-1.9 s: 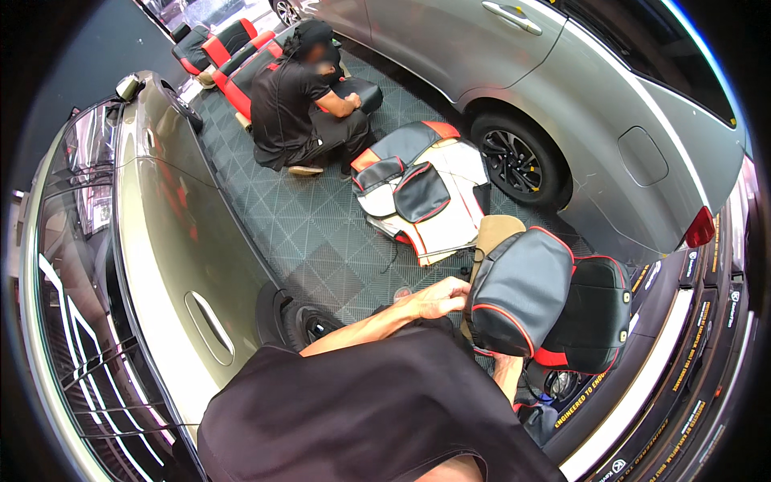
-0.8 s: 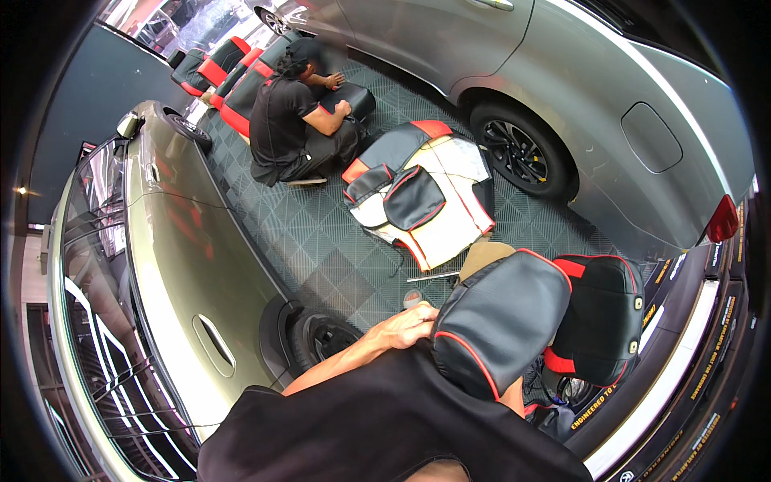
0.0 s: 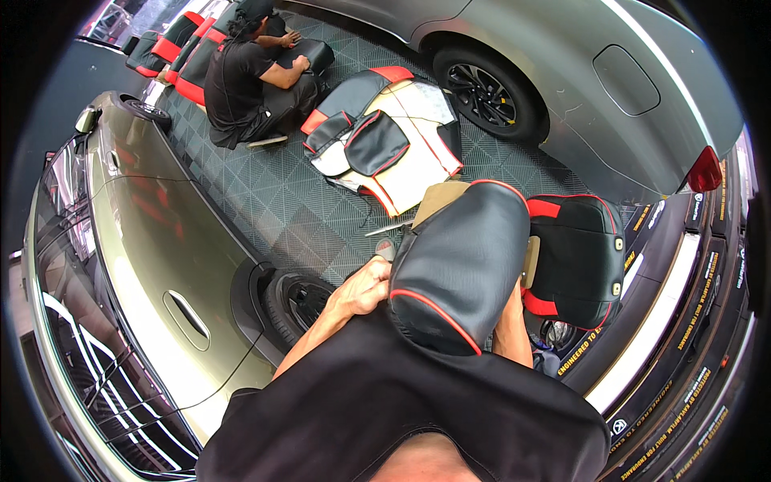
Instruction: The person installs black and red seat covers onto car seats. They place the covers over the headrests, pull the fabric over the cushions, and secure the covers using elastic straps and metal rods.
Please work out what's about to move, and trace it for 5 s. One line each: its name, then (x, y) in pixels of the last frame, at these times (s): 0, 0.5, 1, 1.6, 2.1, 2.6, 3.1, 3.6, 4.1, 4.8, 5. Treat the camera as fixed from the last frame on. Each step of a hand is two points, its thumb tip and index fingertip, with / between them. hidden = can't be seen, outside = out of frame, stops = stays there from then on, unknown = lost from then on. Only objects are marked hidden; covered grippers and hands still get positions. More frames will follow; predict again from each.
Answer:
tan headrest with black red-piped cover: (458, 263) (468, 289) (419, 275) (376, 222) (388, 220) (393, 249) (384, 260) (386, 256) (383, 253) (369, 242) (364, 242)
left hand: (393, 290)/(397, 290) (398, 316)/(407, 308) (336, 272)/(348, 258) (333, 210)/(349, 218) (356, 216)/(372, 222) (371, 234)/(381, 237) (388, 257)/(389, 247) (396, 245)/(392, 246) (395, 233)/(394, 235) (359, 214)/(371, 221) (365, 233)/(374, 226)
right hand: (502, 254)/(493, 250) (504, 256)/(495, 251) (490, 244)/(479, 238) (430, 219)/(421, 214) (434, 221)/(429, 218) (431, 242)/(432, 243) (407, 267)/(417, 261) (409, 260)/(416, 256) (408, 248)/(413, 246) (382, 249)/(390, 246) (374, 254)/(383, 249)

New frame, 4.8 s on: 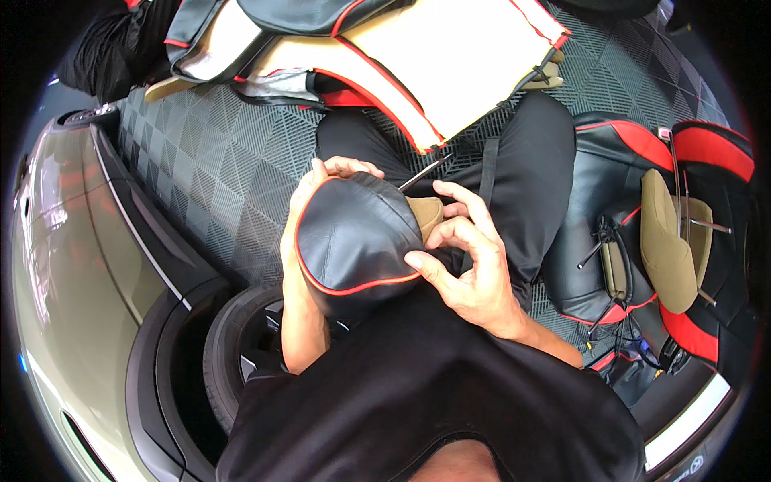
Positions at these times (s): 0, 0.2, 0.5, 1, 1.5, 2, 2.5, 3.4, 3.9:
tan headrest with black red-piped cover: (364, 245) (345, 248) (337, 240) (335, 252) (347, 253) (345, 255) (346, 252) (392, 213) (476, 137)
left hand: (317, 159)/(363, 173) (338, 224)/(372, 187) (359, 223)/(372, 185) (362, 228)/(353, 207) (367, 199)/(355, 195) (372, 217)/(352, 203) (372, 185)/(351, 178) (349, 221)/(357, 211) (408, 268)/(347, 124)
right hand: (408, 264)/(434, 247) (383, 284)/(411, 257) (374, 270)/(395, 237) (370, 272)/(385, 259) (395, 265)/(404, 253) (474, 190)/(485, 181) (387, 232)/(401, 225) (455, 185)/(448, 176) (520, 200)/(496, 158)

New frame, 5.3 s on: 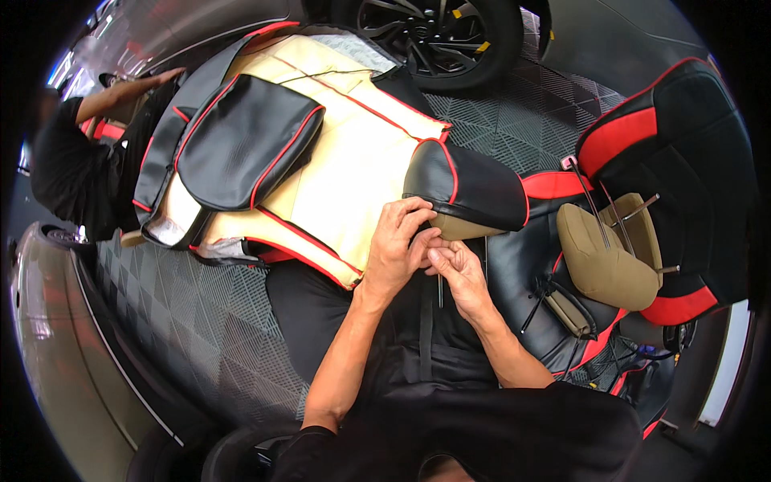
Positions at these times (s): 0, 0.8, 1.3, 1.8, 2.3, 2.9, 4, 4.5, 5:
tan headrest with black red-piped cover: (464, 190) (470, 182) (467, 177) (464, 180) (467, 180) (472, 179) (455, 169) (431, 179) (441, 199)
left hand: (433, 232)/(431, 212) (416, 155)/(418, 145) (425, 182)/(416, 149) (408, 181)/(407, 172) (427, 197)/(441, 172) (427, 192)/(434, 183) (400, 164)/(395, 161) (381, 169)/(376, 165) (371, 173)/(369, 170)
right hand: (431, 255)/(428, 243) (469, 189)/(445, 214) (466, 189)/(436, 210) (455, 189)/(428, 205) (450, 195)/(430, 210) (437, 205)/(444, 204) (433, 224)/(449, 201) (454, 212)/(456, 216) (450, 245)/(444, 266)

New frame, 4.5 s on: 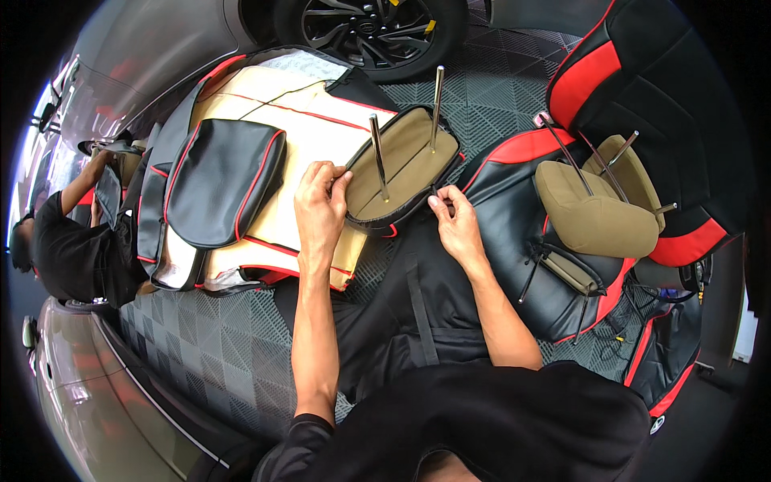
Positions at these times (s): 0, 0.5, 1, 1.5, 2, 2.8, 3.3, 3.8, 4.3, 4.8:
tan headrest with black red-piped cover: (399, 171) (407, 190) (407, 242) (402, 240) (401, 259) (437, 301) (429, 303) (431, 301) (434, 297) (436, 296)
left hand: (347, 175)/(341, 173) (341, 180)/(338, 178) (349, 205)/(348, 202) (427, 227)/(403, 208) (418, 241)/(422, 224) (412, 269)/(425, 275) (392, 251)/(410, 256) (379, 238)/(400, 254) (377, 276)/(398, 268) (431, 300)/(425, 279)
right hand: (431, 197)/(434, 201) (418, 234)/(420, 254) (412, 224)/(408, 249) (420, 174)/(415, 213) (412, 253)/(426, 274) (443, 306)/(441, 274) (440, 306)/(434, 301) (439, 318)/(440, 297) (444, 303)/(442, 292) (442, 296)/(450, 283)

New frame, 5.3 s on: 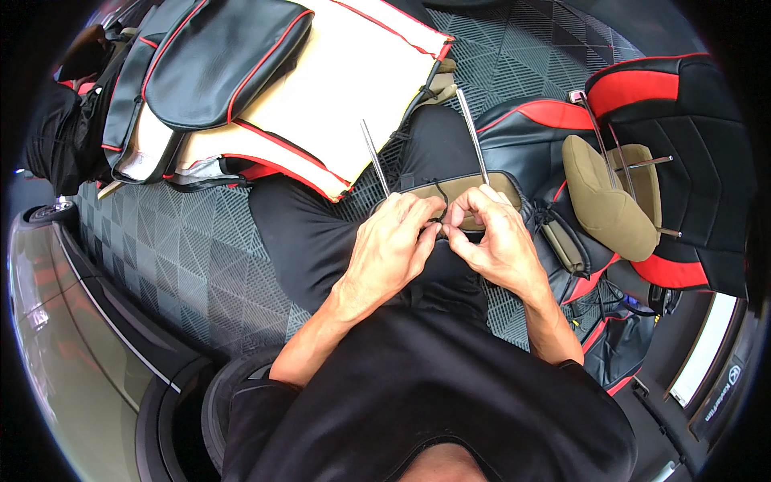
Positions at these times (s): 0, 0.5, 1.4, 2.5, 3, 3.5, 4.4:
tan headrest with black red-piped cover: (448, 227) (446, 226) (448, 229) (457, 230) (456, 231) (453, 230) (452, 257)
left hand: (434, 230)/(438, 213) (431, 235)/(434, 220) (442, 218)/(440, 223) (395, 231)/(378, 234) (404, 199)/(401, 232) (457, 147)/(437, 171) (450, 283)/(437, 261)
right hand: (452, 233)/(461, 222) (452, 235)/(462, 225) (462, 220)/(462, 215) (571, 186)/(573, 213) (487, 237)/(500, 212) (485, 226)/(502, 227) (485, 288)/(486, 281)

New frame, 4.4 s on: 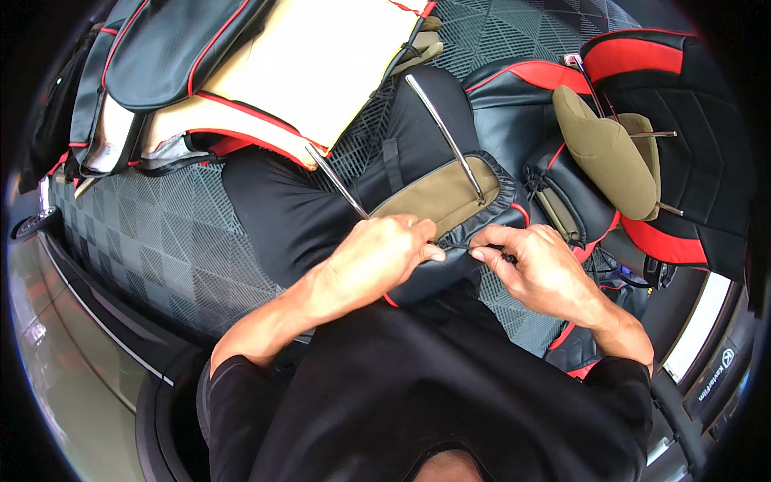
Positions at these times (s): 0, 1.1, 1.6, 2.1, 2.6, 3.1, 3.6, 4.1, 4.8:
tan headrest with black red-piped cover: (441, 225) (432, 188) (473, 191) (473, 206) (464, 231) (473, 215) (409, 198) (426, 204) (443, 184)
left hand: (440, 253)/(424, 230) (461, 218)/(449, 220) (475, 227)/(464, 212) (465, 240)/(444, 218) (433, 239)/(406, 232) (452, 275)/(424, 287) (455, 263)/(449, 257) (449, 186)/(467, 146) (473, 185)/(473, 164)
right hand: (479, 259)/(479, 251) (486, 202)/(496, 214) (489, 222)/(489, 201) (489, 230)/(497, 217) (504, 242)/(505, 237) (513, 247)/(493, 254) (449, 249)/(437, 253) (466, 202)/(465, 213) (482, 172)/(491, 180)

